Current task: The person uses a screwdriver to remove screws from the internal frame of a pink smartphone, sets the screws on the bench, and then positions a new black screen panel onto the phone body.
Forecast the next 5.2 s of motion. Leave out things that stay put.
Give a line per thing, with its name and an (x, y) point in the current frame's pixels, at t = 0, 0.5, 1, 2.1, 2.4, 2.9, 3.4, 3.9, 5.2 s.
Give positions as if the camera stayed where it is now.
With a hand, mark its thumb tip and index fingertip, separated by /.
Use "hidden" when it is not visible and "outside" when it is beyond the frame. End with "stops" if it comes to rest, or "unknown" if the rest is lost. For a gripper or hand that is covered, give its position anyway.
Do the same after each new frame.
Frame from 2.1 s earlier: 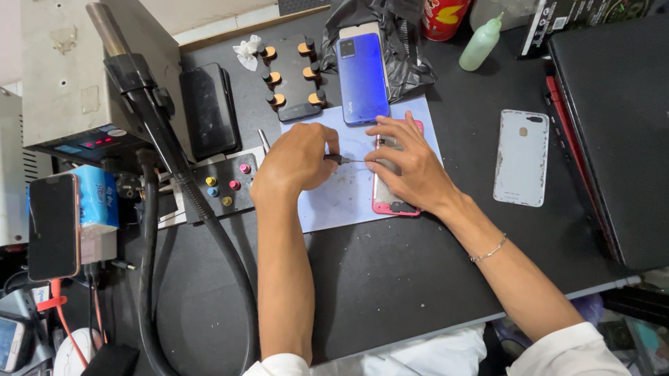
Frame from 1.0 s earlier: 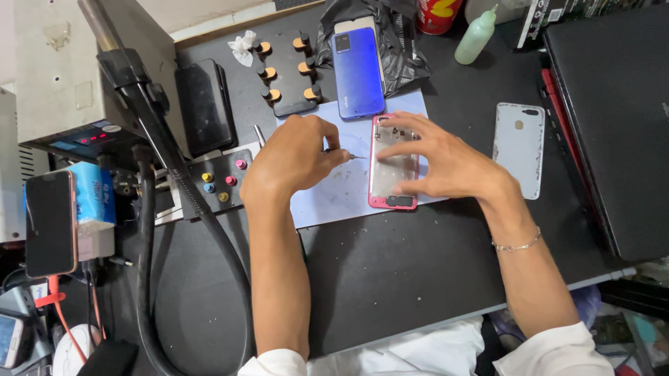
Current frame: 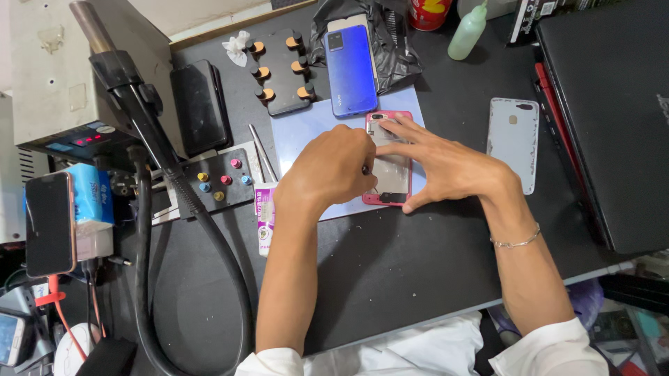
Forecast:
left hand: (361, 182)/(360, 172) (361, 176)/(358, 167) (363, 177)/(359, 166) (388, 180)/(390, 132) (387, 178)/(390, 130) (379, 165)/(381, 127) (385, 181)/(385, 132) (382, 182)/(385, 134) (376, 172)/(374, 133)
right hand: (411, 213)/(372, 151) (406, 212)/(372, 149) (405, 210)/(375, 149) (405, 193)/(383, 144) stops

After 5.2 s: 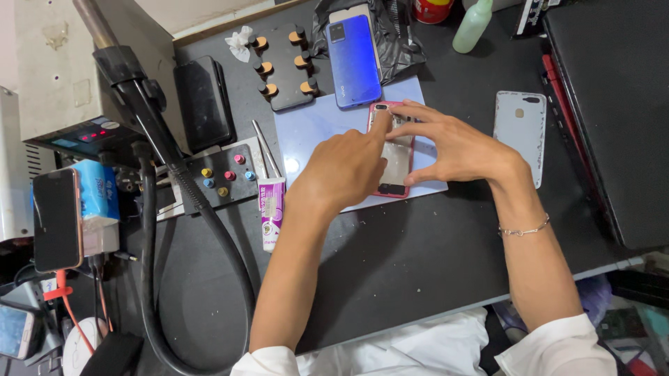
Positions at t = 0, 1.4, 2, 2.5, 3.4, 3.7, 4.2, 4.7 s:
small precision screwdriver: hidden (320, 159) (328, 160) (333, 161) (337, 156) (342, 155) (343, 154) (381, 164)
left hand: (379, 164)/(377, 125) (301, 162)/(315, 155) (307, 170)/(326, 154) (320, 171)/(329, 153) (330, 165)/(332, 152) (338, 163)/(336, 150) (347, 164)/(342, 156) (377, 172)/(373, 167)
right hand: (411, 185)/(390, 139) (367, 189)/(358, 161) (371, 179)/(368, 168) (371, 182)/(370, 173) (372, 173)/(373, 167) (374, 171)/(375, 165) (393, 168)/(383, 151) (408, 179)/(393, 147)

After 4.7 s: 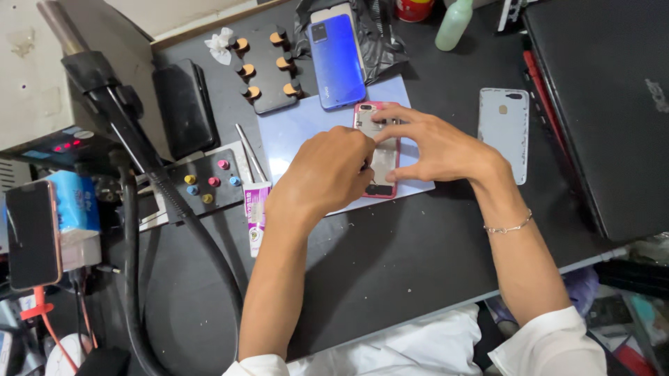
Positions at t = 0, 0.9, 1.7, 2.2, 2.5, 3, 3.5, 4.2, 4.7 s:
small precision screwdriver: (365, 165) hidden hidden hidden hidden hidden hidden hidden (265, 156)
left hand: (361, 174)/(357, 169) (377, 187)/(389, 147) (378, 187)/(391, 126) (386, 155)/(378, 117) (398, 162)/(381, 123) (381, 155)/(375, 119) (384, 162)/(379, 121) (352, 174)/(348, 146) (266, 171)/(258, 155)
right hand: (393, 179)/(377, 147) (392, 183)/(379, 144) (393, 186)/(376, 138) (394, 184)/(374, 133) (395, 187)/(375, 137) (395, 184)/(376, 134) (394, 183)/(376, 127) (398, 185)/(378, 146) (345, 192)/(332, 152)

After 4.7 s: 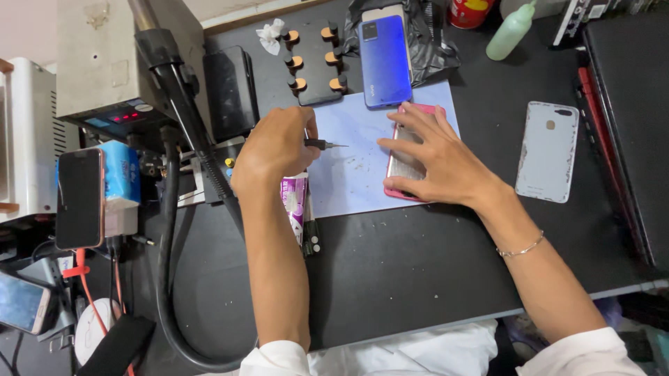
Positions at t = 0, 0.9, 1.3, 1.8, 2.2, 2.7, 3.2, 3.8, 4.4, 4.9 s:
small precision screwdriver: (316, 143) (319, 134) (335, 140) (337, 152) stops
left hand: (312, 158)/(306, 141) (322, 145)/(311, 140) (332, 153)/(325, 143) (334, 153)/(326, 156) (341, 156)/(324, 160) (343, 143)/(325, 152) (338, 136)/(324, 151) (341, 141)/(327, 152) (338, 132)/(321, 134) (368, 128)/(360, 125)
right hand: (389, 187)/(381, 146) (399, 188)/(395, 133) (409, 190)/(404, 128) (421, 183)/(414, 123) (431, 181)/(425, 111) (436, 180)/(443, 108) (436, 179)/(447, 105) (438, 182)/(444, 111) (442, 159)/(454, 105) (462, 132)/(463, 123)

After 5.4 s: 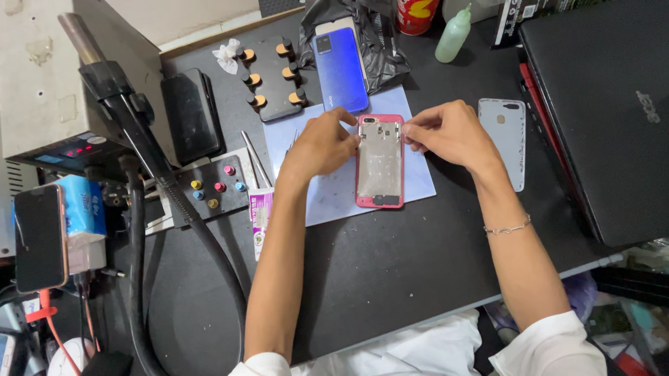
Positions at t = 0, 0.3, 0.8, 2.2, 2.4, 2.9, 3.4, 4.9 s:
pink smartphone: (379, 162) (383, 162) (384, 160) (384, 160) (384, 163) (383, 168) (375, 168) (361, 160)
left hand: (356, 138)/(351, 124) (356, 148)/(351, 131) (359, 140)/(353, 135) (348, 123)/(352, 111) (348, 128)/(362, 109) (355, 133)/(362, 119) (356, 133)/(358, 128) (348, 108)/(346, 109)
right hand: (406, 129)/(407, 129) (405, 128)/(403, 126) (403, 134)/(405, 123) (399, 130)/(395, 126) (398, 133)/(391, 129) (387, 144)/(374, 141) (379, 157)/(358, 157) (376, 160)/(357, 145)

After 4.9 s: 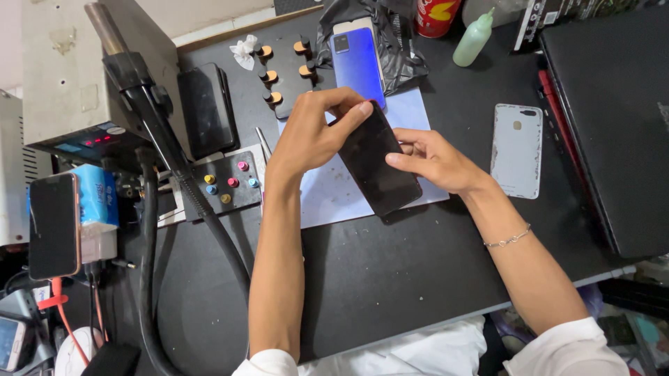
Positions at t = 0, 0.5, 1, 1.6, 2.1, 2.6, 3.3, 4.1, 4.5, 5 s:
pink smartphone: (376, 159) (385, 138) (383, 148) (391, 160) (390, 155) (391, 156) stops
left hand: (368, 106)/(364, 107) (360, 97)/(357, 97) (363, 106)/(358, 109) (376, 120)/(370, 116) (374, 118)/(372, 107) (357, 95)/(371, 104) (374, 105)/(367, 116) (374, 93)/(363, 122) (377, 109)/(369, 114) (369, 115)/(369, 117)
right hand: (391, 159)/(372, 144) (402, 137)/(389, 118) (411, 132)/(398, 120) (412, 128)/(408, 109) (410, 128)/(408, 110) (415, 125)/(415, 108) (414, 124)/(411, 107) (407, 134)/(406, 113) stops

